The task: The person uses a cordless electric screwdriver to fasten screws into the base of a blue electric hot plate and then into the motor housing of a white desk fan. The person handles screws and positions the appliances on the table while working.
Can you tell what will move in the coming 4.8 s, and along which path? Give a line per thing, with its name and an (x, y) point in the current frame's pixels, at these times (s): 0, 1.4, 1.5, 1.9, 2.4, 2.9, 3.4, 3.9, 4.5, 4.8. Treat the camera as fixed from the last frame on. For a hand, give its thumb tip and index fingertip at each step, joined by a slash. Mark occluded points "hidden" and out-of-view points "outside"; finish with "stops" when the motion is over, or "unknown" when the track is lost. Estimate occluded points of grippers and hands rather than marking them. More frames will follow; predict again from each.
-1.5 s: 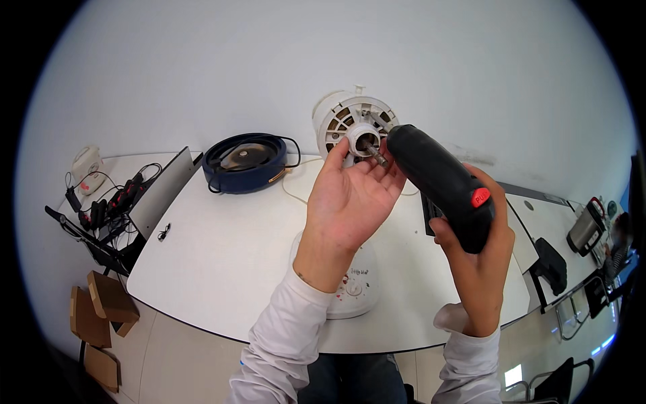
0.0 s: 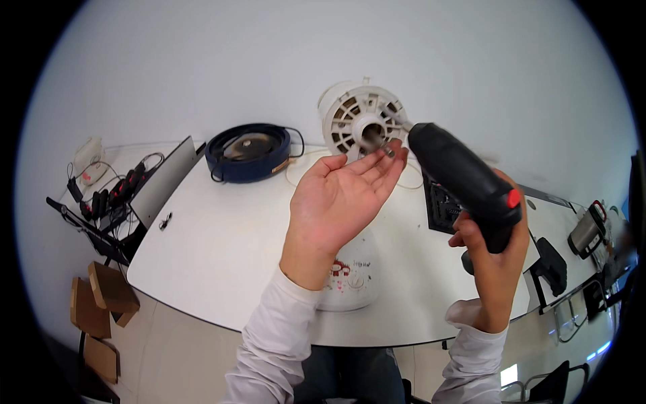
black and red cordless screwdriver: (468, 182) (459, 282) (468, 285) (488, 289) (475, 280) (473, 280) (470, 280) (472, 278) stops
small silver screw: hidden hidden hidden (437, 282) hidden hidden hidden hidden (410, 211) (417, 213)
left hand: (350, 153)/(387, 141) (347, 376)/(346, 373) (353, 378)/(354, 374) (433, 283)/(437, 272) (409, 226)/(411, 224) (406, 224)/(406, 216) (410, 224)/(410, 218) (412, 219)/(410, 218) (405, 208)/(405, 204) (406, 193)/(407, 190)
right hand: (458, 220)/(484, 176) (456, 297)/(457, 285) (463, 303)/(464, 290) (490, 298)/(479, 295) (478, 292)/(467, 292) (476, 292)/(463, 291) (473, 293)/(464, 284) (476, 292)/(463, 293) stops

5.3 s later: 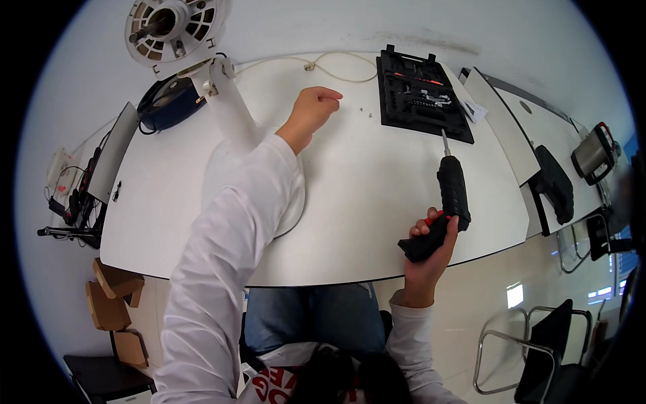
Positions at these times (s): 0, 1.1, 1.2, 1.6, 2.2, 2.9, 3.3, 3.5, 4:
black and red cordless screwdriver: (452, 198) (445, 197) (445, 196) (445, 196) (446, 195) (437, 161) (316, 89) (287, 76) (268, 70)
small silver screw: (361, 109) (359, 109) (359, 109) (361, 107) (364, 114) (342, 109) stops
left hand: (338, 103)/(341, 99) (357, 111)/(359, 109) (358, 111)/(359, 109) (358, 108)/(359, 105) (359, 115)/(364, 110) (201, 135)/(186, 105) (188, 51)/(164, 12) (187, 46)/(182, 16) (195, 43)/(190, 18)
right hand: (458, 217)/(441, 215) (452, 217)/(432, 214) (452, 217)/(432, 213) (453, 215)/(433, 212) (452, 214)/(433, 212) (451, 201)/(434, 169) (314, 164)/(352, 83) (279, 135)/(317, 69) (258, 134)/(311, 56)

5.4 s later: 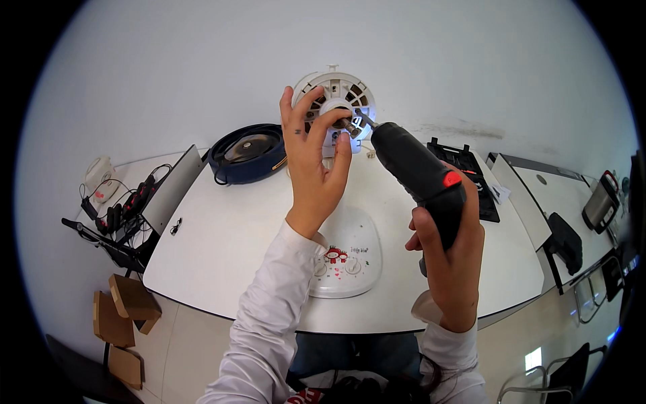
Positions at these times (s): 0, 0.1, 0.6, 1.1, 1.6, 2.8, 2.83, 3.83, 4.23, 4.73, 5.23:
black and red cordless screwdriver: (420, 172) (421, 171) (422, 170) (430, 183) (424, 172) (424, 173) (424, 173) (484, 231) (438, 267) (428, 273) (427, 274)
small silver screw: (357, 111) (357, 111) (357, 111) hidden hidden hidden hidden hidden (412, 243) (412, 256) (423, 223)
left hand: (342, 136)/(350, 118) (339, 136)/(342, 113) (356, 156)/(387, 142) (354, 141)/(384, 122) (354, 139)/(385, 123) (355, 140)/(384, 121) (355, 139)/(385, 121) (404, 215)/(413, 216) (396, 218)/(420, 215) (396, 234)/(421, 232) (398, 240)/(420, 237)
right hand: (412, 208)/(441, 170) (412, 208)/(440, 169) (417, 206)/(444, 168) (428, 222)/(452, 181) (426, 208)/(447, 170) (426, 206)/(445, 171) (426, 207)/(445, 171) (485, 240)/(488, 229) (439, 288)/(447, 257) (430, 281)/(437, 259) (420, 261)/(420, 253)

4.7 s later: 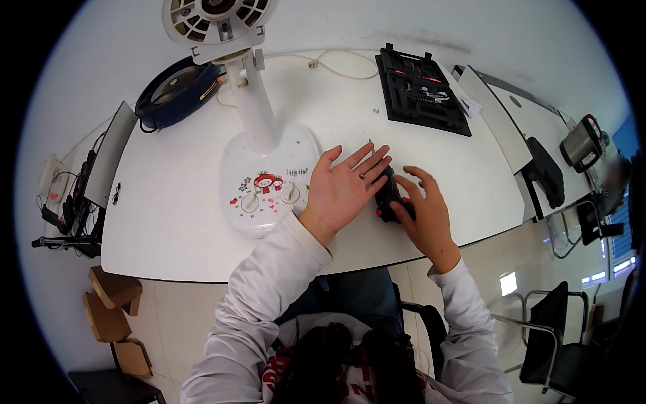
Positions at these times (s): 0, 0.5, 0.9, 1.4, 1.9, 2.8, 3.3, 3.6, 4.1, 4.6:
black and red cordless screwdriver: (389, 196) (387, 198) (387, 198) (387, 198) (387, 198) (274, 72) (274, 69) (279, 72) (273, 68) (248, 51)
small silver screw: (362, 176) (376, 133) (382, 112) (374, 107) (374, 107) hidden hidden hidden hidden hidden
left hand: (342, 149)/(376, 144) (347, 156)/(375, 151) (361, 170)/(378, 167) (367, 174)/(383, 172) (353, 158)/(369, 153) (207, 59)/(287, 35) (201, 48)/(279, 26) (200, 52)/(279, 29) unknown
right hand: (392, 205)/(398, 177) (377, 181)/(376, 171) (394, 111)/(395, 110) (395, 108)/(395, 102) (416, 234)/(413, 200) (345, 172)/(345, 124) (344, 170)/(346, 123) (339, 169)/(344, 126) (330, 167)/(342, 129) (316, 157)/(342, 120)

